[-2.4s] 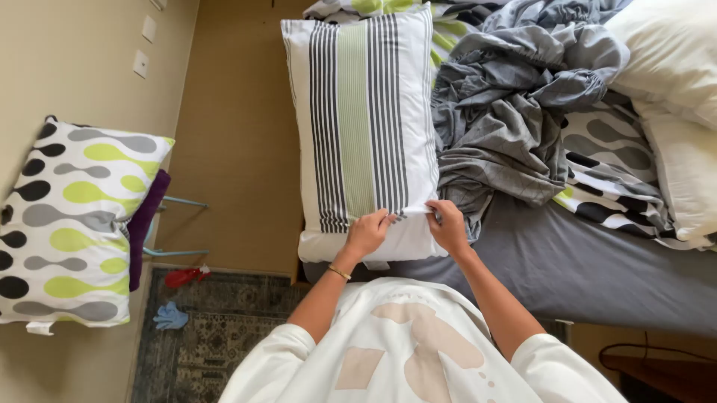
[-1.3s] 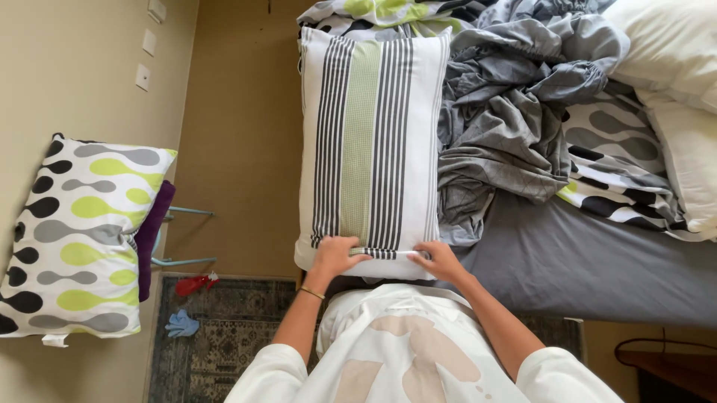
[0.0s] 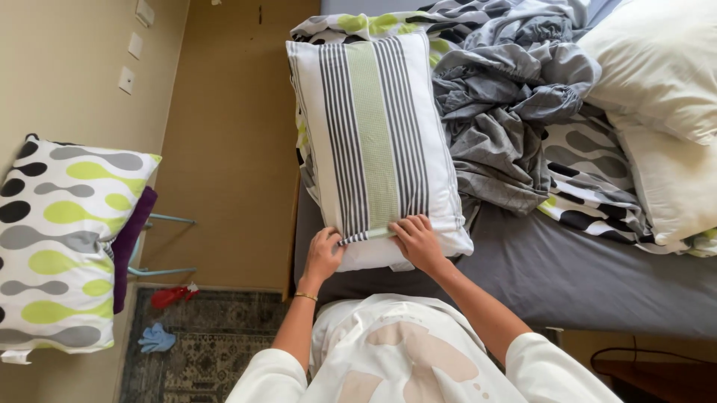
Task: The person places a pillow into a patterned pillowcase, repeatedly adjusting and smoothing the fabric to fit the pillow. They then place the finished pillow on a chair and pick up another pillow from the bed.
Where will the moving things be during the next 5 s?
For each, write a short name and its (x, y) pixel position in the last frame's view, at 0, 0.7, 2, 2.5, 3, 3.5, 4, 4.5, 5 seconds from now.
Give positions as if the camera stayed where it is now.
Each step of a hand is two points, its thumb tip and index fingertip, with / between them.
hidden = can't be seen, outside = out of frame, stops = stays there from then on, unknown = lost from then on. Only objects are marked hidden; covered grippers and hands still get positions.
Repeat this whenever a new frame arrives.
pillow in striped and blob-patterned pillowcase: (376, 151) (359, 156) (383, 131) (396, 133) (392, 138) (383, 138) (369, 134) (352, 146) (378, 156)
left hand: (349, 246)/(342, 244) (350, 265)/(344, 269) (381, 161)/(386, 168) (409, 231)/(399, 212) (348, 212)/(366, 207) (326, 223)/(346, 216) (350, 222)/(341, 246) (367, 231)/(348, 245) (378, 262)/(360, 279)
right hand: (390, 234)/(389, 224) (393, 257)/(395, 262) (427, 194)/(434, 192) (421, 228)/(432, 194) (404, 217)/(403, 215) (389, 229)/(398, 228) (399, 232)/(400, 213) (403, 262)/(394, 262) (425, 255)/(417, 259)

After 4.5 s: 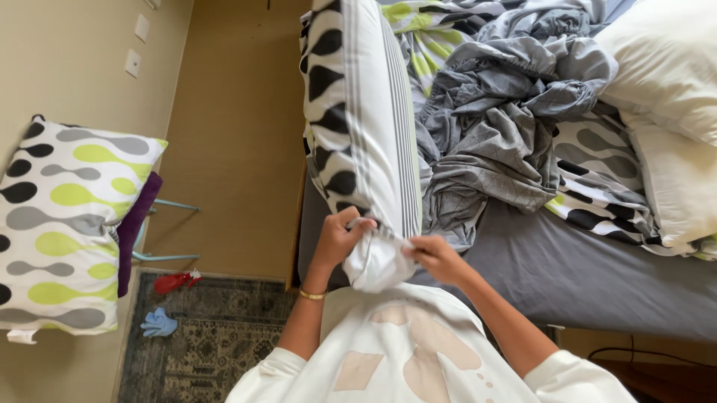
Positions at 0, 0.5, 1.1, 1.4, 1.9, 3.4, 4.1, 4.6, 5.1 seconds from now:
pillow in striped and blob-patterned pillowcase: (365, 134) (391, 146) (387, 157) (389, 158) (398, 159) (374, 149) (379, 159) (392, 148) (412, 137)
left hand: (377, 220)/(356, 234) (386, 252)/(366, 269) (384, 291)/(363, 304) (386, 291)/(363, 313) (405, 302)/(383, 311) (369, 259)/(367, 265) (322, 243)/(320, 249) (374, 202)/(378, 199) (424, 233)/(432, 212)
right hand: (409, 254)/(400, 254) (433, 248)/(424, 252) (415, 293)/(424, 297) (421, 272)/(418, 265) (399, 205)/(440, 225) (406, 246)/(408, 249) (410, 238)/(415, 236) (430, 210)/(442, 189) (431, 255)/(444, 228)

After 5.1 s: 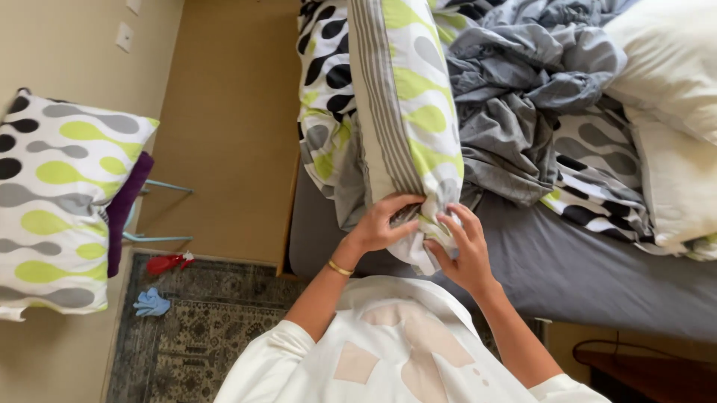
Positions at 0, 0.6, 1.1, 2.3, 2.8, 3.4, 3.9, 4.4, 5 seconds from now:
pillow in striped and blob-patterned pillowcase: (407, 121) (399, 123) (399, 139) (401, 143) (408, 153) (413, 149) (398, 142) (411, 155) (413, 150)
left hand: (417, 219)/(425, 198) (390, 221)/(381, 232) (389, 239)/(375, 240) (400, 281)/(375, 290) (385, 275)/(364, 283) (393, 293)/(371, 305) (386, 246)/(377, 256) (403, 279)/(384, 294) (398, 283)/(378, 298)
right hand: (424, 242)/(437, 214) (433, 218)/(427, 214) (419, 253)/(419, 272) (425, 266)/(422, 268) (415, 289)/(434, 300) (425, 285)/(418, 283) (422, 249)/(413, 241) (413, 264)/(413, 270) (414, 262)/(418, 273)

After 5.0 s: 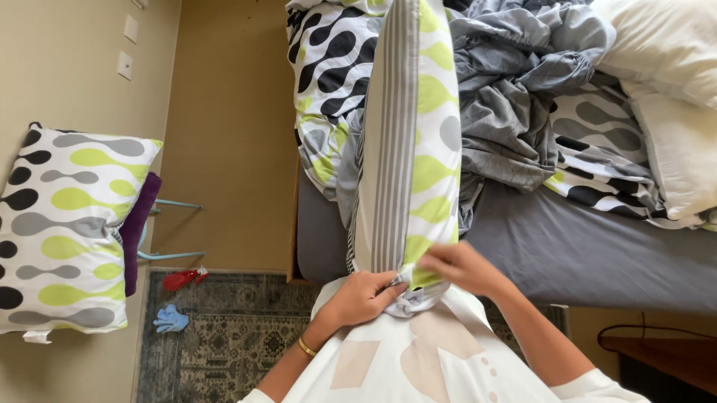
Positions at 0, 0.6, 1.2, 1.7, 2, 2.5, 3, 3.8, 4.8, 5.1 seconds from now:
pillow in striped and blob-patterned pillowcase: (409, 151) (403, 128) (404, 130) (403, 138) (395, 129) (392, 140) (386, 139) (414, 103) (407, 123) (406, 127)
left hand: (404, 286)/(385, 301) (369, 256)/(371, 259) (364, 231)/(357, 212) (366, 246)/(368, 250) (352, 255)/(351, 256) (358, 245)/(356, 249) (361, 266)/(348, 257) (446, 219)/(442, 209) (362, 209)/(364, 225) (363, 223)/(366, 238)
right hand: (419, 263)/(424, 273) (415, 160)/(413, 184) (413, 214)/(401, 205) (414, 233)/(407, 227) (407, 244)/(400, 240) (416, 240)/(412, 237) (403, 247)/(409, 236) (458, 197)/(459, 175) (436, 205)/(427, 212) (417, 247)/(420, 224)

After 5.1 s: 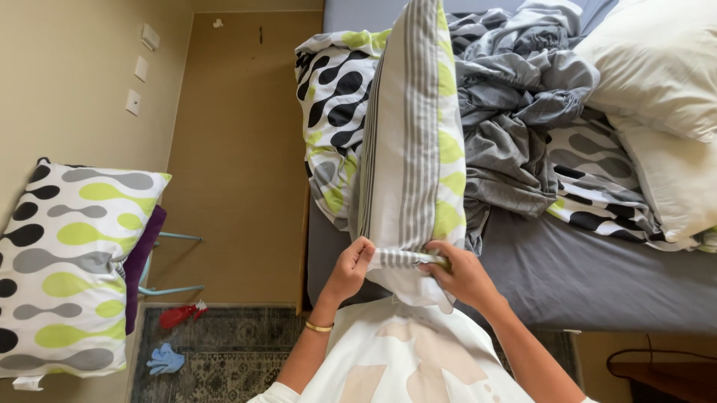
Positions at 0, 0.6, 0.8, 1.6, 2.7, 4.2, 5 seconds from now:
pillow in striped and blob-patterned pillowcase: (411, 154) (393, 162) (387, 168) (407, 184) (378, 167) (377, 166) (382, 155)
left hand: (371, 245)/(374, 260) (374, 257)/(362, 273) (374, 253)/(365, 269) (384, 326)/(370, 338) (385, 259)/(378, 248) (313, 258)/(304, 258) (423, 238)/(409, 237)
right hand: (425, 268)/(427, 246) (430, 259)/(428, 257) (432, 281)/(425, 288) (420, 313)/(433, 323) (424, 257)/(419, 243) (418, 239)/(432, 226) (439, 215)/(432, 198)

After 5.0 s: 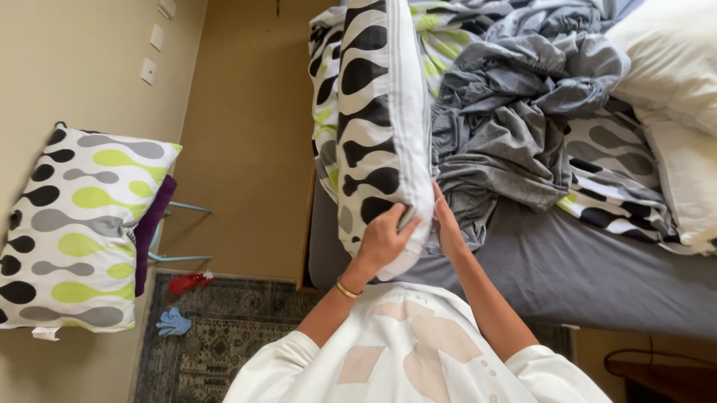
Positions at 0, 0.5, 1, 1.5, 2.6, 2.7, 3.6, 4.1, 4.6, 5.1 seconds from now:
pillow in striped and blob-patterned pillowcase: (384, 134) (376, 141) (378, 150) (365, 152) (372, 158) (367, 154) (380, 160) (374, 160) (373, 163) (377, 152)
left hand: (421, 222)/(407, 220) (383, 249)/(375, 247) (370, 244)/(375, 252) (365, 256)/(363, 271) (375, 284)/(371, 282) (373, 272)/(366, 276) (378, 294)/(386, 300) (395, 296)/(395, 299) (402, 265)/(401, 244) (369, 254)/(364, 246)
right hand: (440, 199)/(434, 182) (399, 260)/(403, 245) (415, 246)/(411, 257) (415, 247)/(409, 255) (403, 286)/(403, 265) (414, 273)/(405, 264) (413, 291)/(405, 287) (364, 173)/(378, 187) (441, 191)/(438, 184) (416, 245)/(409, 239)

